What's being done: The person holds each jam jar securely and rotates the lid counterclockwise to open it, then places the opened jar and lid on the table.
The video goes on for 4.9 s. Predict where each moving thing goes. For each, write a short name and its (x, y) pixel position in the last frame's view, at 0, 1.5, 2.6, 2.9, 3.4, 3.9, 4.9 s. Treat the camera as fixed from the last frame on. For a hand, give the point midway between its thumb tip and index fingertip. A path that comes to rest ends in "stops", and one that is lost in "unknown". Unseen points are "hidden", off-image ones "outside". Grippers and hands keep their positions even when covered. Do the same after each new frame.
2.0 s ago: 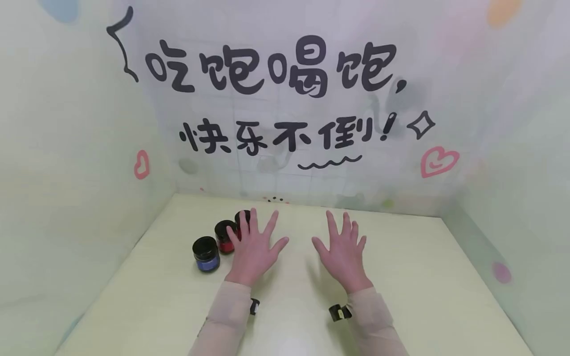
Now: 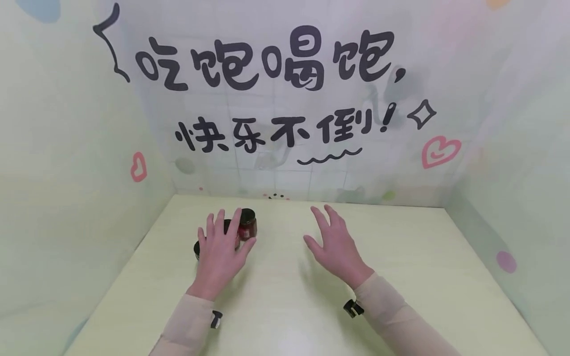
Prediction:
left hand: (240, 224) (207, 238) (201, 241) (200, 242) (200, 245) (199, 246) (200, 251)
right hand: (301, 221) (270, 224) (254, 227) (252, 226) (247, 225) (239, 224) (229, 227)

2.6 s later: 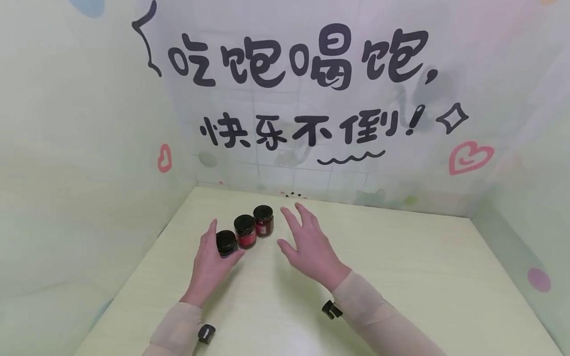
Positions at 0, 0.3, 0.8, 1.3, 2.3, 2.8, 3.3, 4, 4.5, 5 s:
left hand: (221, 234) (219, 235) (220, 238) (218, 239) (219, 244) (221, 246) (223, 246) (224, 246) (228, 245) (230, 245)
right hand: (273, 224) (271, 223) (267, 221) (259, 220) (249, 222) (243, 227) (239, 229) stops

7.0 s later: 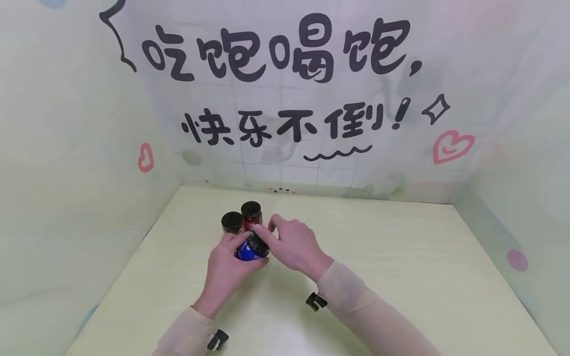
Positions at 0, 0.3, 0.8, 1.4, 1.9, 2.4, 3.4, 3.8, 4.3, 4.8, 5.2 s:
blue-label jam jar: (250, 251) (257, 254) (266, 251) (270, 254) (274, 252) (278, 252) (284, 249) stops
black lid of the blue-label jar: (258, 244) (266, 248) (276, 243) (281, 245) (285, 244) (288, 243) (295, 242) stops
left hand: (254, 246) (261, 248) (267, 245) (274, 250) (277, 253) (278, 255) (284, 251) stops
right hand: (255, 231) (262, 232) (267, 232) (271, 236) (274, 236) (276, 236) (282, 235) stops

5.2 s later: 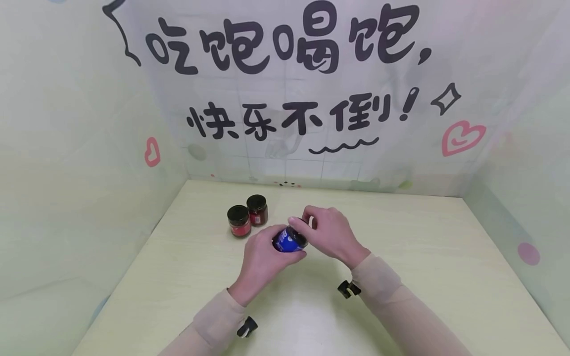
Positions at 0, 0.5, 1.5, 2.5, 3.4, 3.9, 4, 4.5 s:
blue-label jam jar: (288, 240) (287, 241) (285, 244) (286, 246) (291, 239) (291, 229) (292, 227) (293, 223)
black lid of the blue-label jar: (299, 233) (299, 233) (298, 235) (300, 235) (314, 240) (331, 258) (336, 260) (369, 274)
left hand: (291, 241) (290, 241) (287, 243) (288, 247) (288, 241) (289, 232) (289, 231) (289, 225)
right hand: (289, 225) (286, 226) (284, 230) (286, 233) (304, 238) (327, 261) (333, 265) (356, 272)

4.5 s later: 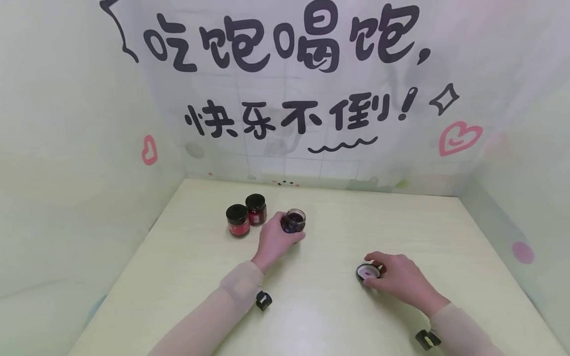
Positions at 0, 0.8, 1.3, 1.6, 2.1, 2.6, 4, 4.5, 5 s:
blue-label jam jar: (293, 222) (293, 218) (295, 216) stops
black lid of the blue-label jar: (369, 273) (425, 283) (435, 286) (441, 288) (456, 292) (458, 297) stops
left hand: (288, 224) (289, 219) (292, 219) (293, 219) (295, 215) (289, 217) (259, 223) (249, 225) (239, 225)
right hand: (356, 271) (414, 284) (425, 289) (432, 291) (450, 293) (441, 278) (363, 233) (338, 227) (322, 222)

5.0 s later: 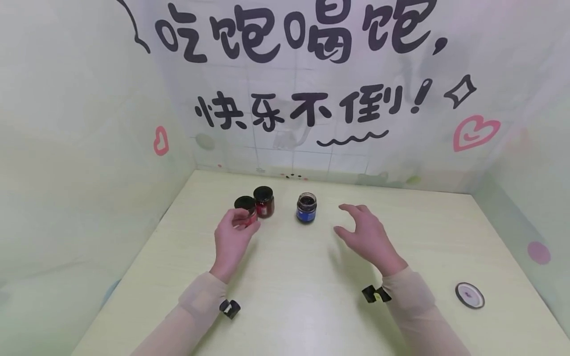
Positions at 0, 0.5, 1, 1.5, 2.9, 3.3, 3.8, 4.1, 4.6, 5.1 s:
bright red-label jam jar with black lid: (245, 211) (245, 211) (246, 211) (245, 211) (250, 211) (259, 213) (273, 217) (279, 220) (283, 223) (287, 225)
left hand: (246, 217) (238, 217) (238, 213) (241, 213) (249, 214) (256, 217) (270, 220) (276, 224) (278, 227) (282, 230)
right hand: (330, 216) (319, 214) (314, 213) (310, 209) (295, 204) (294, 203) (292, 201) (289, 203) (286, 207) (285, 214)

